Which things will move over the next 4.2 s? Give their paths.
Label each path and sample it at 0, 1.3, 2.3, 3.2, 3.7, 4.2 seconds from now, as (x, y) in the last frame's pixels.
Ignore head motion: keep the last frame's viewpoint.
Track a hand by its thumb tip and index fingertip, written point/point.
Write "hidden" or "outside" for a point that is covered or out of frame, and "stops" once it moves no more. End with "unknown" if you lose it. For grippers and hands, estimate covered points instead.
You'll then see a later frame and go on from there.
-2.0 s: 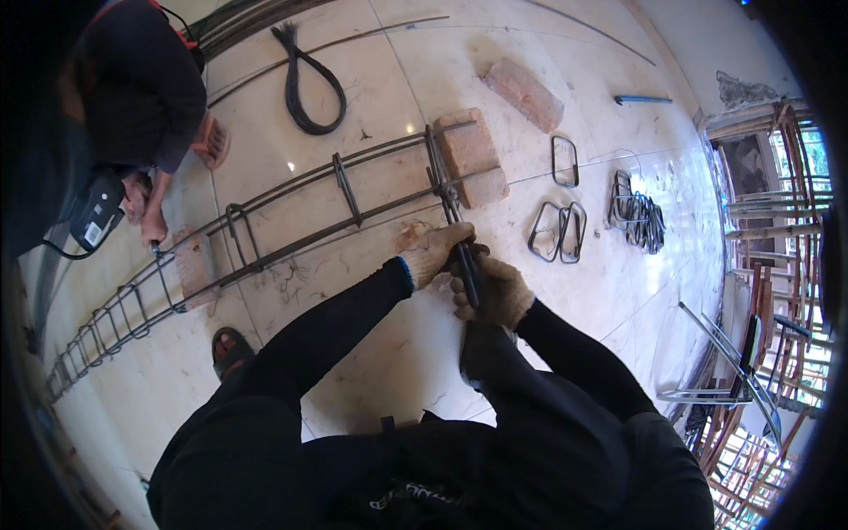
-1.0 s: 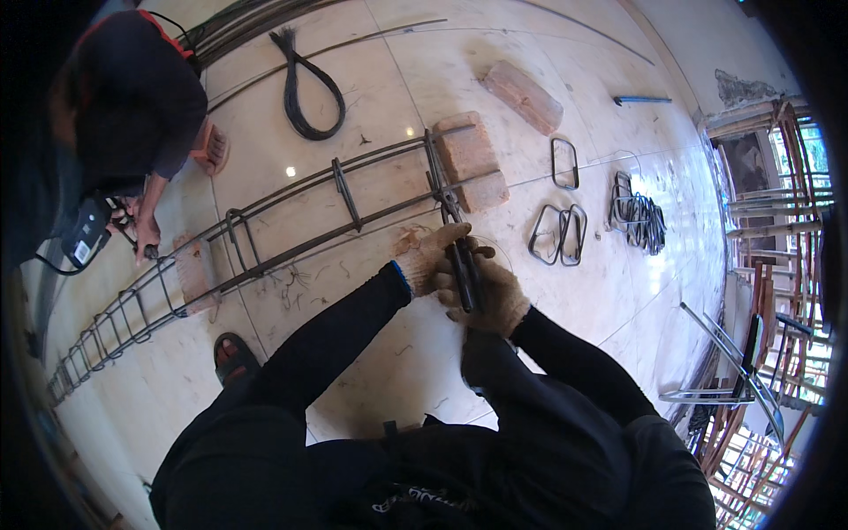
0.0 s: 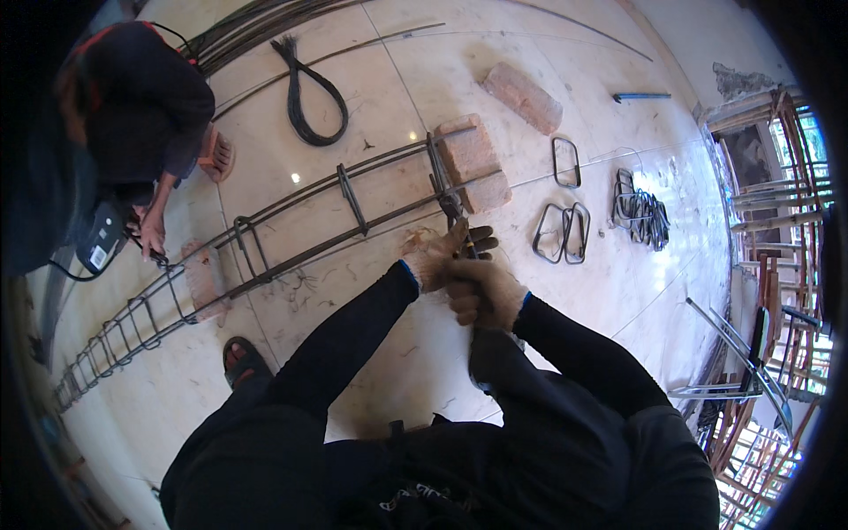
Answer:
black steel pincers: (460, 235) (223, 319) (235, 347) (380, 357) (372, 356) (372, 356)
thin tie wire: hidden hidden (300, 308) (377, 281) (367, 303) (292, 317)
left hand: (461, 220)/(484, 233) (224, 300)/(244, 288) (232, 339)/(255, 338) (397, 342)/(394, 350) (274, 306)/(298, 296) (271, 297)/(295, 297)
right hand: (452, 271)/(447, 279) (325, 318)/(293, 266) (338, 289)/(339, 284) (433, 279)/(431, 278) (434, 296)/(428, 298) (393, 394)/(384, 378)

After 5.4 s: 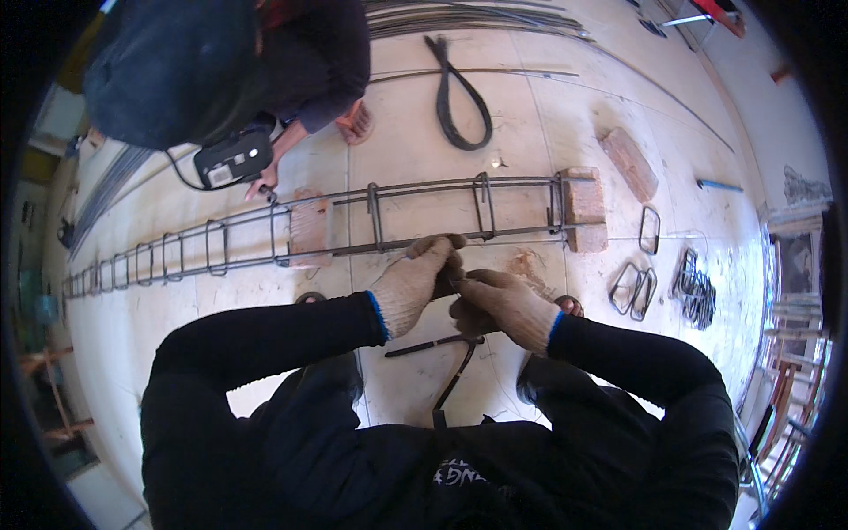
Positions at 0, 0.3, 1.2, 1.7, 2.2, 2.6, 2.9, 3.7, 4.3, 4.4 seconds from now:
thin tie wire: (457, 269) (446, 275) (451, 241) (471, 228) (494, 227) (561, 231) (563, 239) (561, 218) (552, 221) (543, 214)
left hand: (442, 240)/(460, 245) (438, 235)/(443, 247) (420, 170)/(427, 173) (452, 166)/(461, 171) (489, 165)/(499, 174) (525, 190)/(533, 162) (543, 190)/(551, 173) (553, 179)/(557, 185) (541, 168)/(544, 173) (535, 157)/(536, 163)
right hand: (467, 282)/(454, 296) (466, 277)/(456, 291) (471, 262)/(472, 259) (474, 239)/(472, 239) (502, 232)/(494, 241) (575, 227)/(569, 232) (574, 245)/(570, 250) (575, 242)/(562, 248) (568, 250)/(562, 241) (553, 251)/(550, 241)

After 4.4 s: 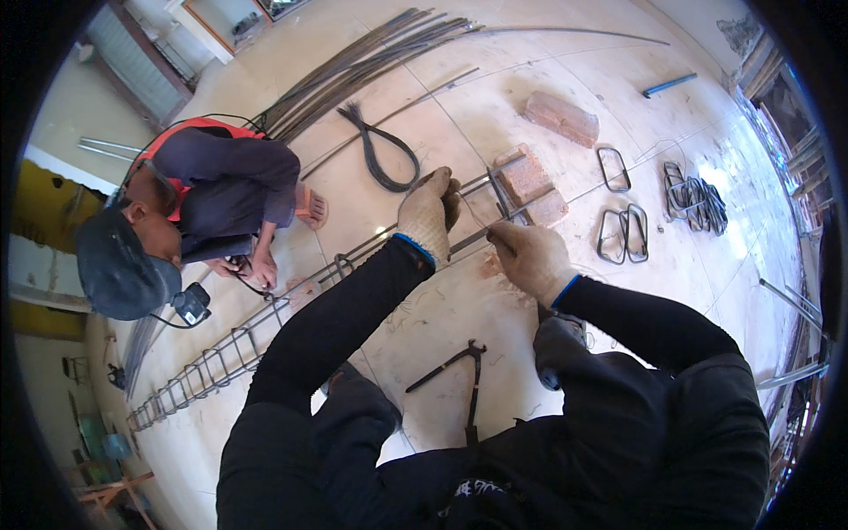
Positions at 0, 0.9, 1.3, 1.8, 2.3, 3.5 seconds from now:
thin tie wire: (473, 215) (457, 184) (500, 225) (501, 198) (500, 192) (491, 170)
left hand: (441, 171)/(447, 174) (443, 160)/(455, 164) (489, 193)/(490, 199) (498, 182)/(492, 179) (476, 169)/(475, 168) (486, 163)/(481, 168)
right hand: (498, 242)/(494, 235) (473, 195)/(473, 194) (516, 233)/(511, 245) (512, 214)/(522, 223) (530, 223)/(533, 223) (498, 189)/(500, 193)

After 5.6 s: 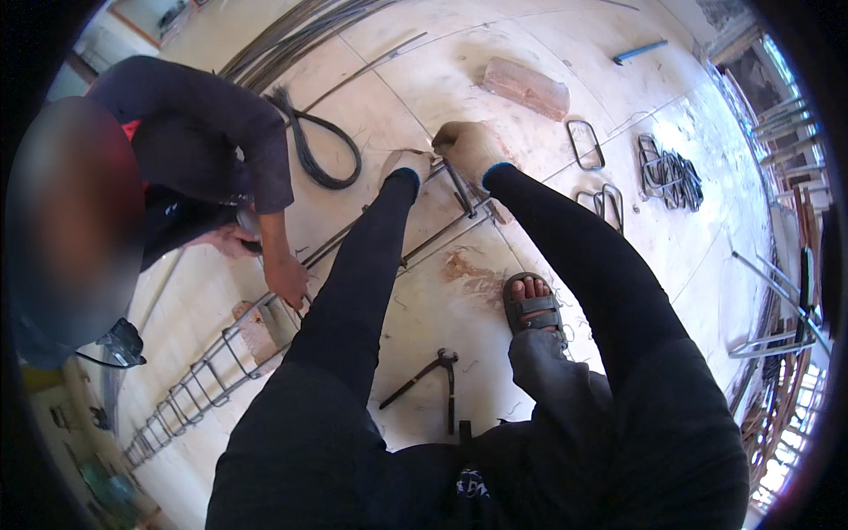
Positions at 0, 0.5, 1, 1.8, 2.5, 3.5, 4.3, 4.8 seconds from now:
left hand: (431, 154)/(430, 162) (437, 155)/(430, 165) (427, 163)/(398, 156) (450, 194)/(438, 183) (474, 215)/(463, 220) (445, 164)/(443, 179) (443, 173)/(441, 175) (440, 168)/(436, 170)

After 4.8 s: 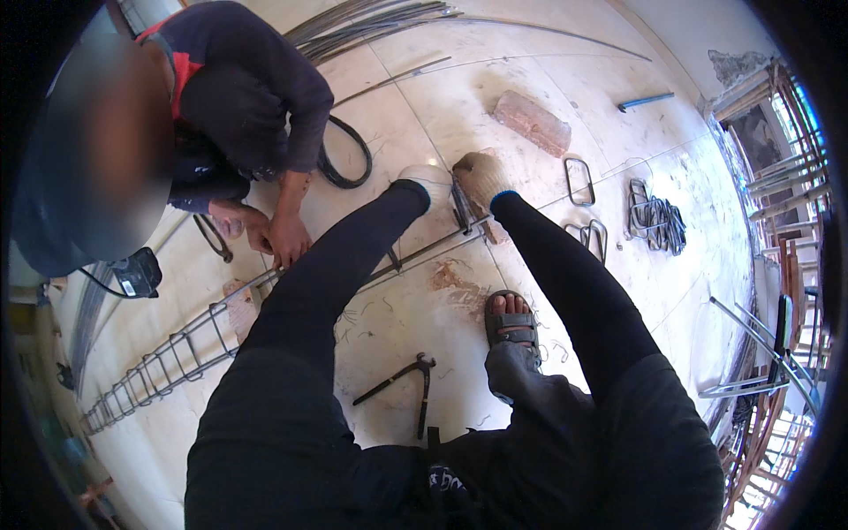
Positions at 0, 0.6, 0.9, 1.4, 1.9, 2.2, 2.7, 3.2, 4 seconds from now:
left hand: (443, 189)/(439, 190) (445, 166)/(445, 180) (444, 165)/(440, 177) (443, 163)/(446, 178) (453, 178)/(464, 186) (451, 176)/(456, 183) (443, 171)/(443, 174) (458, 163)/(447, 169) (439, 169)/(433, 176)
right hand: (454, 169)/(456, 167) (457, 182)/(450, 175) (455, 181)/(452, 180) (476, 190)/(459, 178) (458, 180)/(462, 179) (459, 179)/(461, 177) (473, 186)/(473, 183) (446, 191)/(448, 192) (448, 177)/(452, 181)

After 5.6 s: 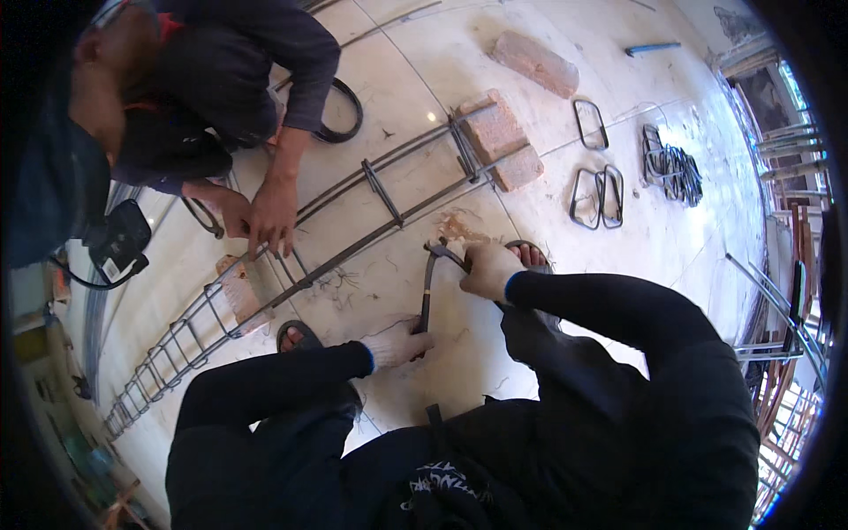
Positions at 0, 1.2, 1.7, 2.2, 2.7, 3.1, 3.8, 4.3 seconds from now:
black steel pincers: (437, 276) (487, 128) (486, 131) (489, 123) (490, 94) (472, 88) (474, 91) (487, 89)
left hand: (431, 342)/(426, 343) (481, 164)/(490, 186) (507, 145)/(523, 164) (500, 131)/(521, 158) (459, 183)/(444, 173) (448, 151)/(428, 142) (445, 124)/(437, 111) (450, 126)/(453, 105)
right hand: (468, 277)/(472, 265) (519, 143)/(517, 152) (493, 177)/(526, 150) (514, 143)/(515, 134) (530, 97)/(525, 87) (524, 73)/(510, 67) (516, 71)/(521, 72) (525, 71)/(526, 68)

